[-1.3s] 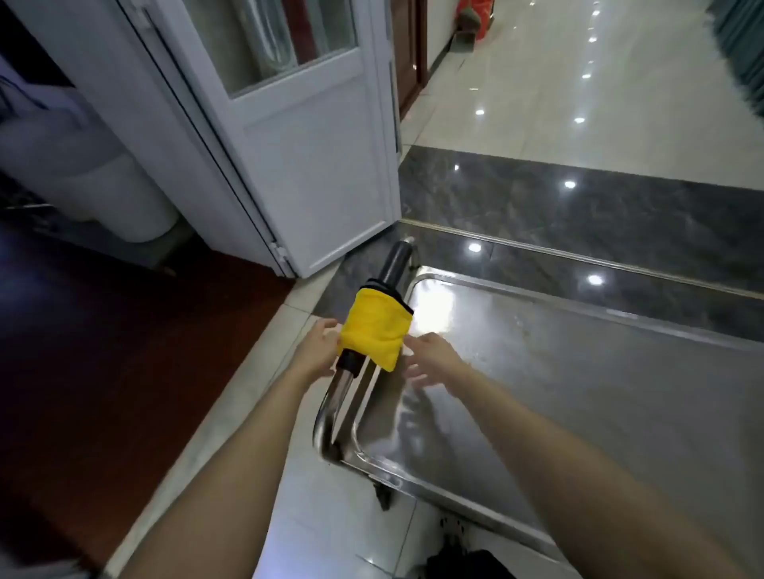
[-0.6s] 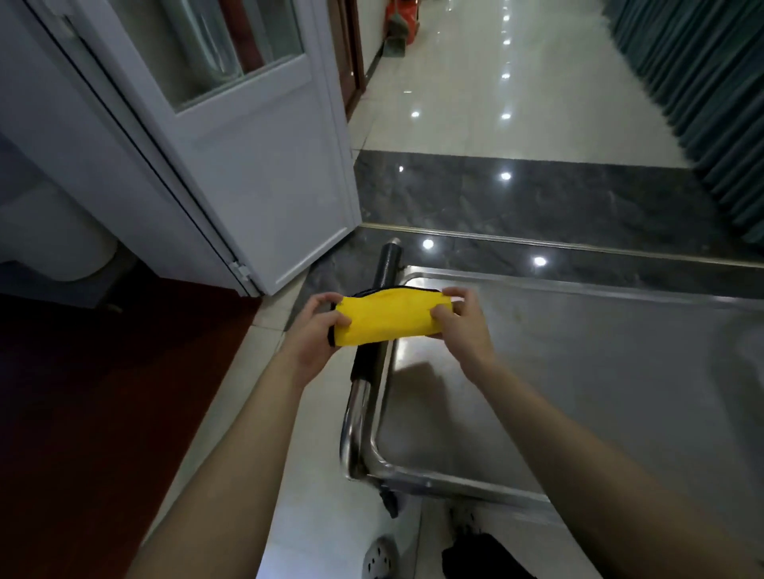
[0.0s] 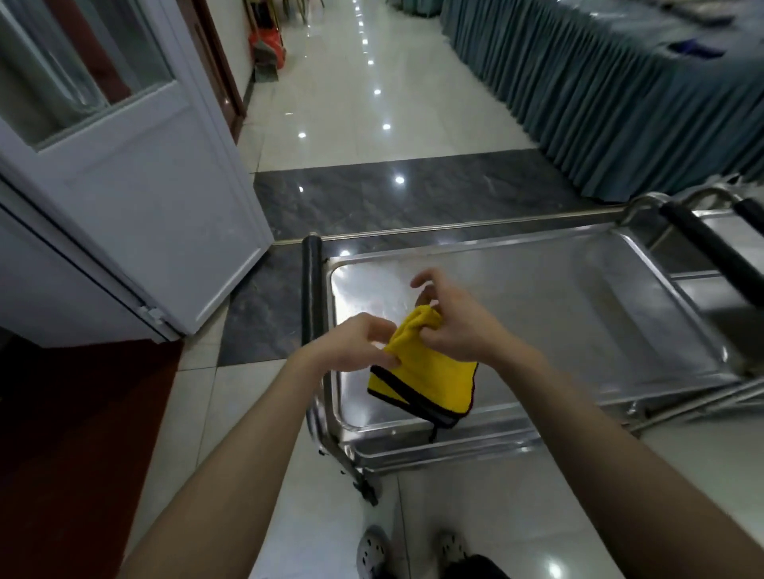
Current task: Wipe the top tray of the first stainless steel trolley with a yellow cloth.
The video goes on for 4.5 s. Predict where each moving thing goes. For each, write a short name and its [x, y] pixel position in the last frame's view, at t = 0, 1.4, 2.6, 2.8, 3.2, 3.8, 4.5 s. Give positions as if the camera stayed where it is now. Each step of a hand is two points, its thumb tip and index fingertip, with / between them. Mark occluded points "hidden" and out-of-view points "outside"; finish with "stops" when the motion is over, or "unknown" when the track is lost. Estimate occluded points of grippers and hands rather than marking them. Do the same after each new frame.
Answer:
yellow cloth with black trim: [426, 372] [379, 387] [400, 299] [384, 368] [394, 284] [359, 337] [485, 375]
left hand: [398, 367]/[404, 347] [326, 342]/[316, 301] [324, 342]/[315, 303] [324, 344]/[316, 303] [324, 343]/[315, 303] [323, 342]/[313, 303] [331, 344]/[312, 304]
right hand: [421, 332]/[412, 286] [348, 400]/[349, 370] [378, 308]/[381, 287] [367, 390]/[355, 362] [378, 296]/[371, 276] [334, 349]/[338, 321] [458, 380]/[469, 350]

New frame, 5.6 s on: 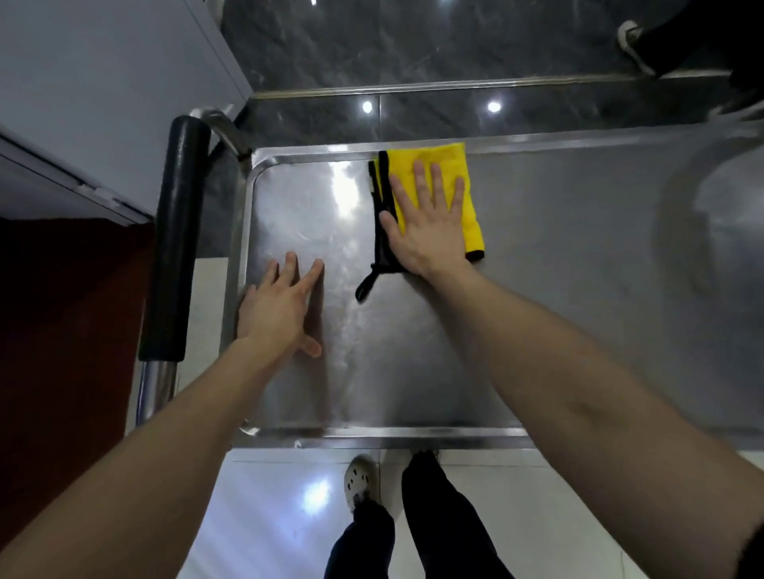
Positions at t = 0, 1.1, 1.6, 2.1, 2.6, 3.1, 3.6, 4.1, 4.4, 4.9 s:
yellow cloth with black trim: [426, 205] [543, 369] [712, 305] [578, 190] [597, 224] [523, 220] [540, 370] [707, 380] outside [725, 165]
left hand: [327, 353]/[317, 249] [470, 378]/[465, 268] [476, 378]/[467, 264] [480, 357]/[472, 244] [482, 358]/[474, 244] [476, 357]/[453, 247] [476, 368]/[441, 286] [599, 379]/[577, 261] [599, 373]/[602, 257] [596, 362]/[608, 248]
right hand: [387, 216]/[401, 180] [500, 364]/[532, 323] [669, 320]/[677, 272] [539, 204]/[548, 163] [570, 248]/[554, 207] [497, 241]/[484, 203] [513, 398]/[501, 352] [657, 380]/[684, 335] [717, 373]/[750, 329] [682, 171]/[696, 134]

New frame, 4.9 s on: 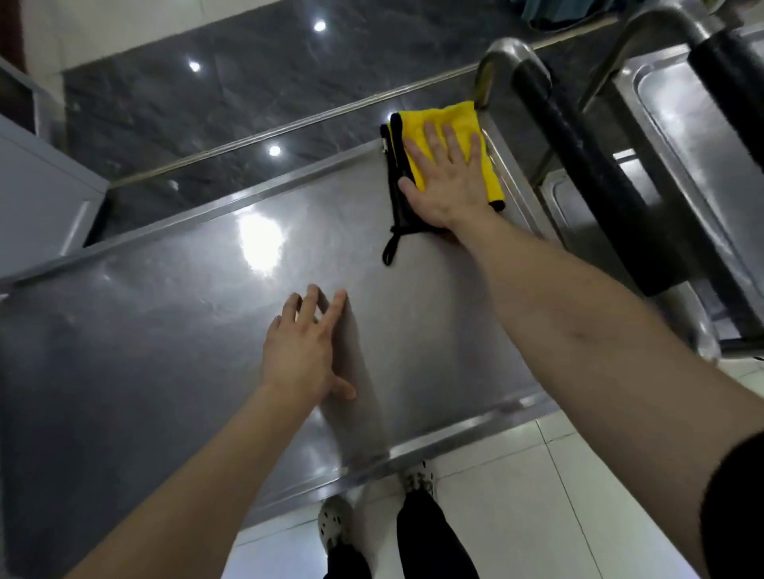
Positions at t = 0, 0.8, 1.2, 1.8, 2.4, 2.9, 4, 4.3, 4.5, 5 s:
yellow cloth with black trim: [442, 164] [419, 385] [327, 429] [281, 219] [270, 443] [173, 489] [64, 318] [51, 479] [73, 525] [95, 529]
left hand: [366, 391]/[342, 278] [277, 449]/[211, 365] [222, 486]/[169, 390] [220, 466]/[162, 382] [186, 479]/[132, 442] [103, 541]/[69, 497] outside outside outside [13, 505]/[25, 478]
right hand: [404, 180]/[413, 141] [389, 411]/[380, 360] [303, 473]/[281, 426] [242, 247]/[244, 205] [248, 487]/[224, 440] [146, 537]/[125, 490] [30, 356]/[23, 321] [17, 529]/outside outside/[31, 540] [137, 517]/[170, 500]

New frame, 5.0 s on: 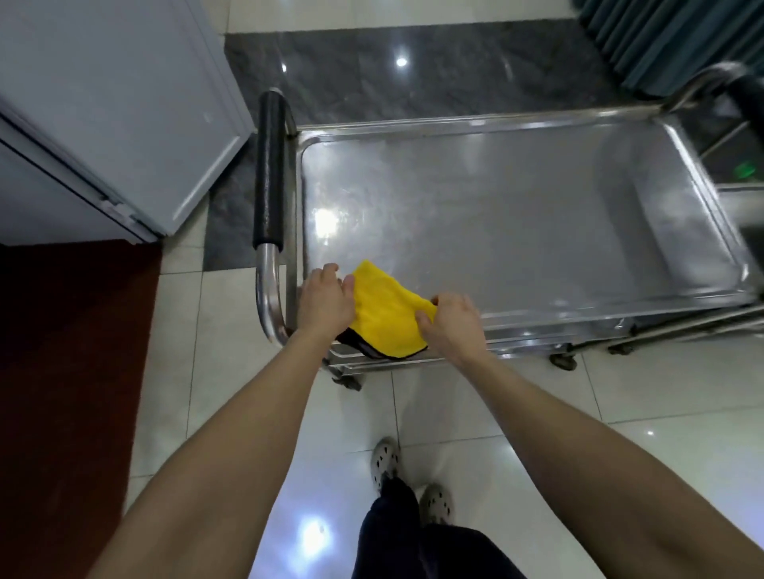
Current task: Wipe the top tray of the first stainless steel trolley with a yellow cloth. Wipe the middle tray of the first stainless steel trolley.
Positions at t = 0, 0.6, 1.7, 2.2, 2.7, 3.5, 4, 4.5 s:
yellow cloth with black trim: [384, 313] [420, 354] [391, 355] [383, 338] [370, 311] [415, 316] [392, 289] [376, 319]
left hand: [350, 273]/[337, 267] [387, 345]/[378, 345] [367, 365]/[366, 337] [337, 356]/[309, 354] [313, 329]/[311, 344] [309, 331]/[308, 344] [309, 328]/[312, 347] [310, 333]/[316, 346]
right hand: [422, 309]/[433, 310] [465, 346]/[472, 332] [418, 355]/[418, 336] [361, 350]/[365, 319] [345, 322]/[350, 292] [397, 322]/[397, 300] [365, 298]/[375, 270] [359, 331]/[353, 308]

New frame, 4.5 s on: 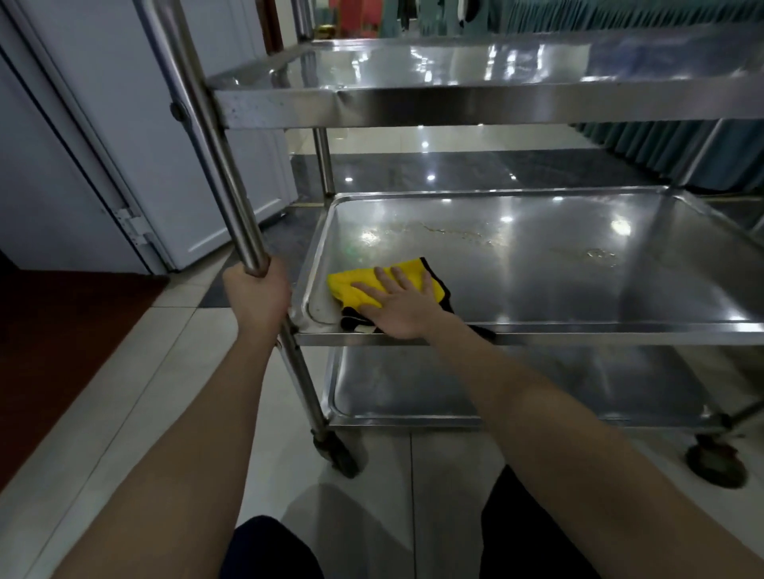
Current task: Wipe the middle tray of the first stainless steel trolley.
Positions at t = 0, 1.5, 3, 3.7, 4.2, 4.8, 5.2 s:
yellow cloth with black trim: [389, 295] [573, 270] [631, 257] [692, 267] [662, 282] [556, 273] [540, 275]
left hand: [277, 263]/[280, 283] [396, 270]/[373, 255] [498, 274]/[467, 250] [497, 274]/[466, 250] [489, 277]/[461, 254] [497, 271]/[470, 243] [388, 269]/[371, 255]
right hand: [360, 304]/[357, 279] [534, 268]/[539, 246] [599, 254]/[600, 236] [658, 260]/[659, 245] [643, 288]/[630, 262] [534, 277]/[520, 256] [514, 286]/[503, 261]

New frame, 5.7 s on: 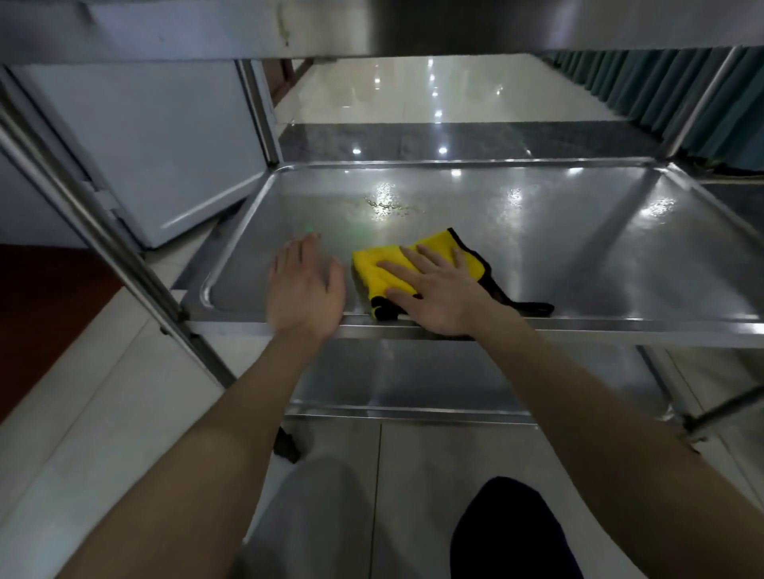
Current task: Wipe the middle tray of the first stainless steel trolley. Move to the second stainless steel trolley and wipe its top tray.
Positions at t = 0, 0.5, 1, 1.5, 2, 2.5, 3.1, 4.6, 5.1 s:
yellow cloth with black trim: [420, 275] [408, 304] [317, 262] [243, 260] [241, 294] [169, 342] hidden outside outside
left hand: [329, 258]/[311, 242] [271, 334]/[271, 306] [222, 378]/[234, 308] [134, 293]/[130, 271] [142, 287]/[137, 290] [101, 326]/[130, 352] unknown
right hand: [387, 286]/[382, 257] [366, 341]/[364, 292] [260, 269]/[284, 237] [183, 279]/[210, 248] [246, 330]/[213, 297] [212, 380]/[158, 324] unknown

